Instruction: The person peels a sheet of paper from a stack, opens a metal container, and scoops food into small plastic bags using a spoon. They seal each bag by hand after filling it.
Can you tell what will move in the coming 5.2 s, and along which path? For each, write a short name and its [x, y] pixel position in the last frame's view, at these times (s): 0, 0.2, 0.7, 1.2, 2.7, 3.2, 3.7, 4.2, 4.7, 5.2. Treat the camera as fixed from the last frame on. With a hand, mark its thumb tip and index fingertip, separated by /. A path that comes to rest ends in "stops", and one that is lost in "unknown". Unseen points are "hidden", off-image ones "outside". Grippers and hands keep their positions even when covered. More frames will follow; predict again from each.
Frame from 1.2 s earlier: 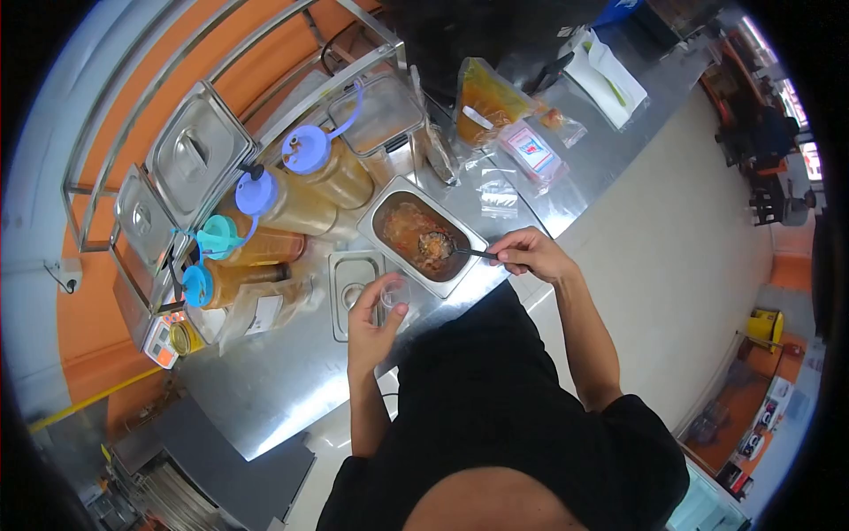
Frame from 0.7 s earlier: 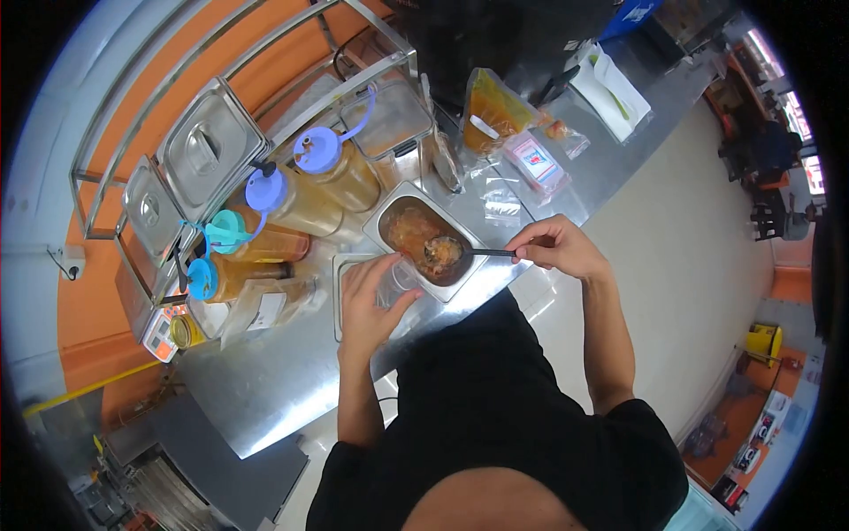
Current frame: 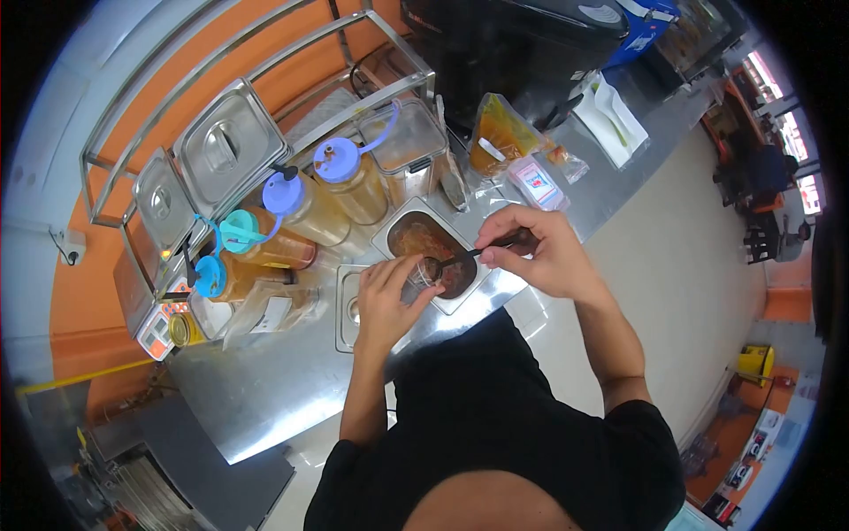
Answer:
black long-handled spoon: [467, 255] [458, 268] [449, 293] [464, 286] [486, 280] [457, 264] [465, 275] [468, 280] [503, 263] [508, 272]
small clear plastic bag: [421, 277] [421, 280] [417, 280] [422, 273] [428, 275] [402, 286] [432, 300] [437, 301] [435, 299] [429, 303]
left hand: [439, 287]/[421, 257] [439, 285]/[418, 258] [436, 282]/[410, 256] [441, 269]/[415, 249] [440, 283]/[419, 254] [422, 288]/[379, 273] [446, 309]/[422, 290] [450, 309]/[433, 295] [449, 307]/[430, 288] [444, 306]/[425, 290]
right hand: [487, 255]/[481, 245] [465, 277]/[456, 262] [464, 302]/[447, 294] [488, 294]/[474, 294] [540, 307]/[532, 303] [473, 278]/[473, 252] [496, 281]/[499, 262] [486, 288]/[485, 277] [559, 254]/[564, 243] [579, 256]/[582, 242]

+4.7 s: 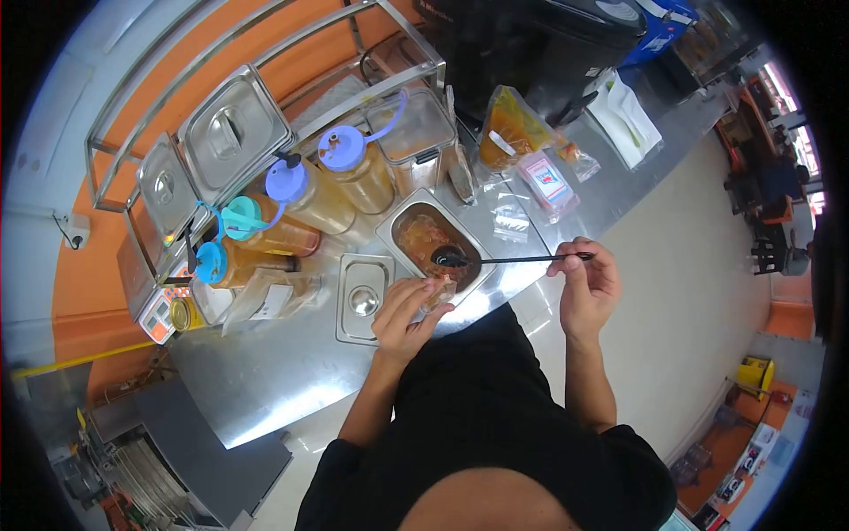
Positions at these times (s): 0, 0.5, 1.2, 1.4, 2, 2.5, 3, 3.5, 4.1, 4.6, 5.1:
black long-handled spoon: [508, 260] [513, 270] [473, 262] stops
small clear plastic bag: [436, 293] [431, 298] [414, 292] [416, 305] [421, 333] [425, 345] [422, 332] [415, 340] [430, 329] [431, 319] [447, 328]
left hand: [451, 302]/[432, 283] [446, 301]/[427, 284] [434, 298]/[408, 279] [431, 309]/[404, 290] [406, 333]/[407, 316] [415, 350]/[412, 345] [400, 337]/[402, 337] [402, 343]/[396, 330] [414, 323]/[414, 319] [411, 323]/[408, 313] [430, 330]/[429, 323]
right hand: [566, 255]/[572, 244] [586, 258]/[590, 244] [503, 265]/[509, 254] [462, 323]/[463, 305] [440, 330]/[434, 322] [432, 344]/[430, 338] [435, 348]/[436, 330] [433, 346]/[436, 335] [440, 336]/[437, 310] [450, 304]/[449, 295] [448, 326]/[448, 320]

